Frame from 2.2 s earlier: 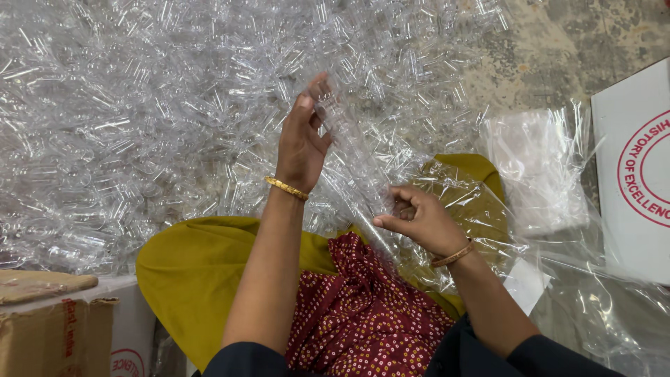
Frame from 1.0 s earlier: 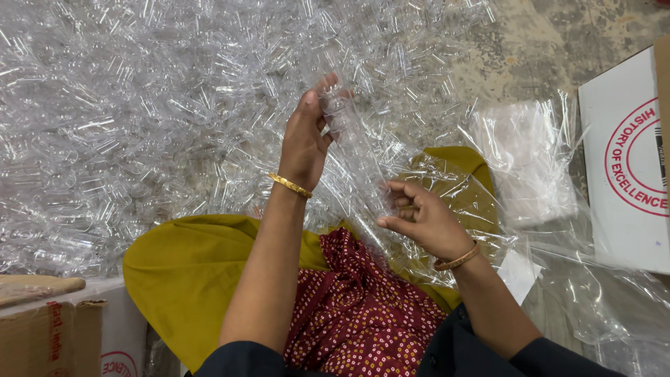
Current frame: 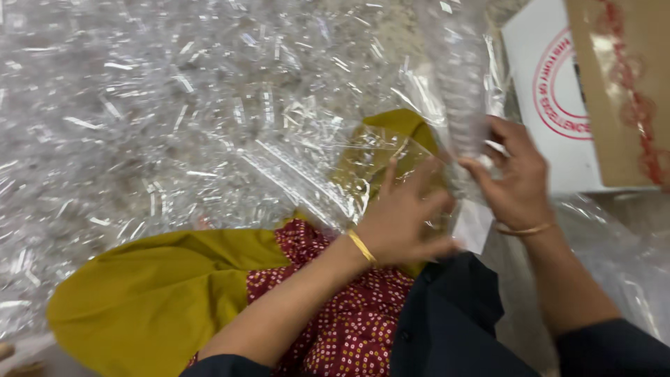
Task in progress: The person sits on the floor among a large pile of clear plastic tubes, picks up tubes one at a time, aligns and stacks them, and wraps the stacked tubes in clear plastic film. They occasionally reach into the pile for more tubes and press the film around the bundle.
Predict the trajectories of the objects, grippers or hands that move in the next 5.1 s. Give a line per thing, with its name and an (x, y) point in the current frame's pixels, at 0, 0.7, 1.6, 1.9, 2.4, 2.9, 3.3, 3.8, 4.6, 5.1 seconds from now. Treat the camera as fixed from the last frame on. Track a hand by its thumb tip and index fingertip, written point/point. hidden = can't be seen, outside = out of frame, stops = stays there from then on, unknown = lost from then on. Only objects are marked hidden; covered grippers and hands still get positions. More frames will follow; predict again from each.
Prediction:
stack of clear plastic tubes: hidden hidden hidden (277, 106) (329, 106) (292, 123) (292, 114) (299, 118) (319, 123) (312, 123)
clear plastic film bag: (351, 178) (375, 190) (362, 174) stops
left hand: (443, 233)/(437, 210) (502, 232)/(523, 201) (261, 129)/(257, 103) (286, 116)/(271, 85) (328, 113)/(314, 90) (282, 90)/(295, 98) (281, 79)/(292, 79) (285, 88)/(313, 88) (317, 87)/(324, 90) (315, 99)/(313, 91)
right hand: (460, 165)/(482, 125) (474, 252)/(475, 226) (481, 133)/(481, 122) (376, 57)/(381, 41) (345, 88)/(348, 78) (342, 72)/(343, 49) (339, 81)/(331, 53) (338, 87)/(330, 60) (366, 78)/(357, 51) (353, 88)/(365, 88)

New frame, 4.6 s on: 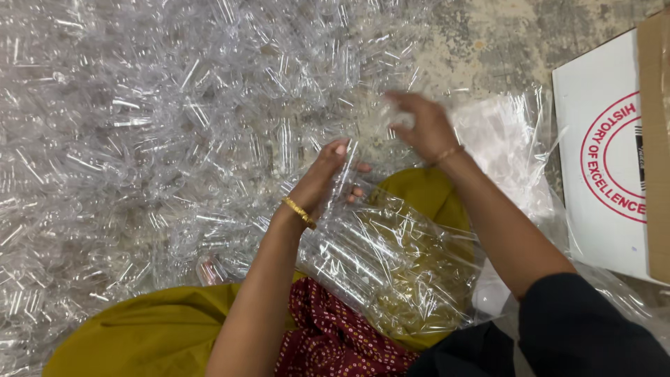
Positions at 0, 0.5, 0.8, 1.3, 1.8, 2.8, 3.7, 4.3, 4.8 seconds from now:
stack of clear plastic tubes: (340, 180) (332, 182) (330, 182) (314, 183) (319, 178) (345, 165) (336, 159) (339, 132) (341, 153)
left hand: (342, 148)/(347, 139) (338, 161)/(336, 143) (331, 153)/(328, 143) (313, 150)/(317, 142) (321, 150)/(323, 130) (345, 162)/(345, 131) (331, 169)/(332, 131) (324, 180)/(319, 130) (328, 204)/(318, 150)
right hand: (395, 129)/(389, 99) (378, 128)/(390, 126) (359, 142)/(377, 136) (353, 135)/(357, 112) (371, 120)/(353, 77) (397, 122)/(382, 99) (392, 92)/(367, 54) (381, 94)/(376, 66) (368, 99)/(375, 111)

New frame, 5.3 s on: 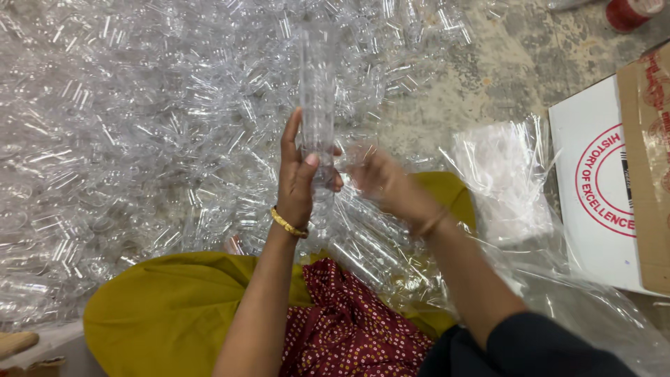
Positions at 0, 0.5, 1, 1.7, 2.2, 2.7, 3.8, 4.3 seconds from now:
stack of clear plastic tubes: (318, 110) (310, 124) (320, 137) (326, 144) (324, 152) (297, 143) (377, 65) (327, 105)
left hand: (318, 155)/(298, 109) (279, 151)/(311, 134) (300, 142)/(309, 125) (293, 141)/(311, 118) (303, 137)/(309, 113) (272, 127)/(277, 114) (367, 189)/(327, 164) (360, 161)/(313, 152)
right hand: (357, 172)/(358, 147) (345, 224)/(341, 195) (358, 235)/(356, 200) (364, 238)/(366, 201) (364, 231)/(380, 194) (371, 233)/(377, 201) (365, 123)/(375, 78) (354, 195)/(350, 186)

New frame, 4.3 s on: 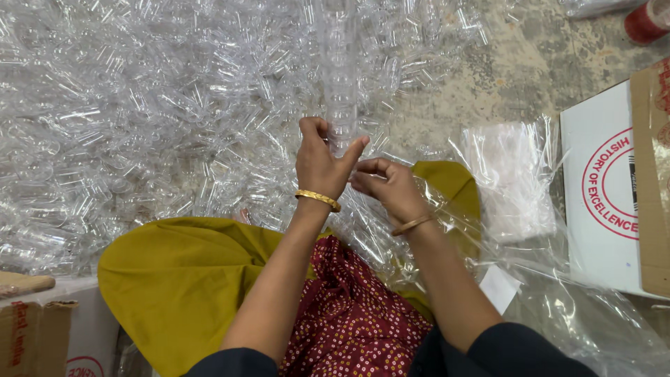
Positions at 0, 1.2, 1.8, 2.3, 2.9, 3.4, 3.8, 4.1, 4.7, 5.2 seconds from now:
stack of clear plastic tubes: (340, 84) (371, 102) (413, 89) (412, 83) (346, 109) (339, 115) (342, 124) (353, 117) (574, 172) (511, 294)
left hand: (367, 140)/(323, 128) (347, 176)/(328, 150) (345, 172)/(341, 154) (343, 159)/(345, 162) (324, 112)/(313, 95) (330, 119)/(324, 99) (329, 114)/(337, 99) (328, 112)/(351, 97) (484, 299)/(488, 286) (487, 240)/(486, 235)
right hand: (359, 175)/(357, 167) (431, 60)/(431, 39) (369, 149)/(373, 128) (355, 167)/(376, 129) (347, 206)/(362, 160) (349, 216)/(365, 179) (358, 216)/(374, 182) (365, 214)/(384, 182) (547, 253)/(592, 234) (514, 331)/(539, 308)

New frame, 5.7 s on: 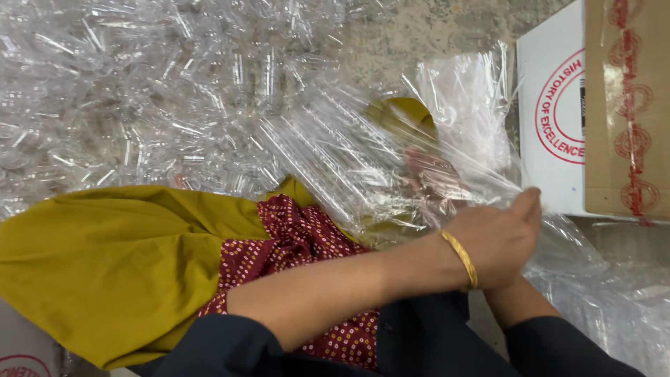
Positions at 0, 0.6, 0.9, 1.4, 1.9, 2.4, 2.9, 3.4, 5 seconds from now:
stack of clear plastic tubes: hidden hidden hidden (246, 88) (239, 86) (229, 91) (231, 99) (227, 98) (157, 80)
clear plastic film bag: (377, 168) (340, 163) stops
left hand: (516, 241)/(522, 211) (252, 109)/(257, 105) (225, 84)/(212, 80) (249, 86)/(247, 72) (236, 80)/(235, 65) (209, 60)/(222, 55) (226, 72)/(229, 72) (225, 76)/(219, 58) (135, 46)/(113, 34)
right hand: (423, 183)/(425, 159) (498, 153)/(504, 145) (323, 46)/(327, 31) (263, 70)/(257, 61) (244, 60)/(254, 70) (256, 62)/(230, 28) outside (254, 27)/(253, 10) (232, 73)/(232, 44)

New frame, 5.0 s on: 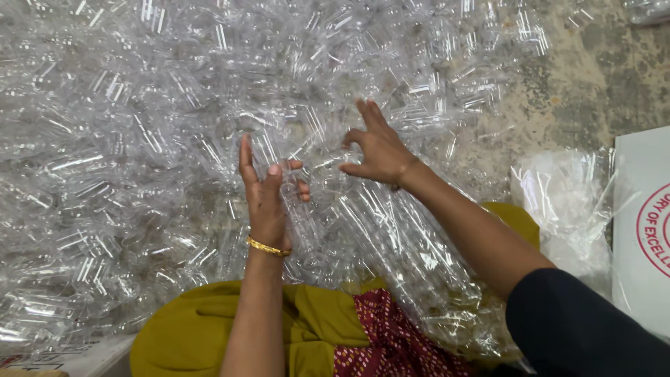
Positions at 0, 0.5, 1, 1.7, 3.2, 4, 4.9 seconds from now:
stack of clear plastic tubes: (285, 188) (301, 201) (342, 217) (381, 213) (359, 199) (390, 175) (388, 149)
left hand: (277, 164)/(245, 138) (295, 175)/(264, 146) (347, 188)/(316, 152) (390, 211)/(377, 169) (358, 208)/(346, 163) (371, 199)/(395, 170) (392, 235)/(368, 178)
right hand: (340, 166)/(345, 139) (387, 209)/(392, 169) (665, 142)/outside (426, 155)/(422, 152) (408, 127)/(379, 107) (409, 286)/(401, 244) (483, 242)/(503, 180)

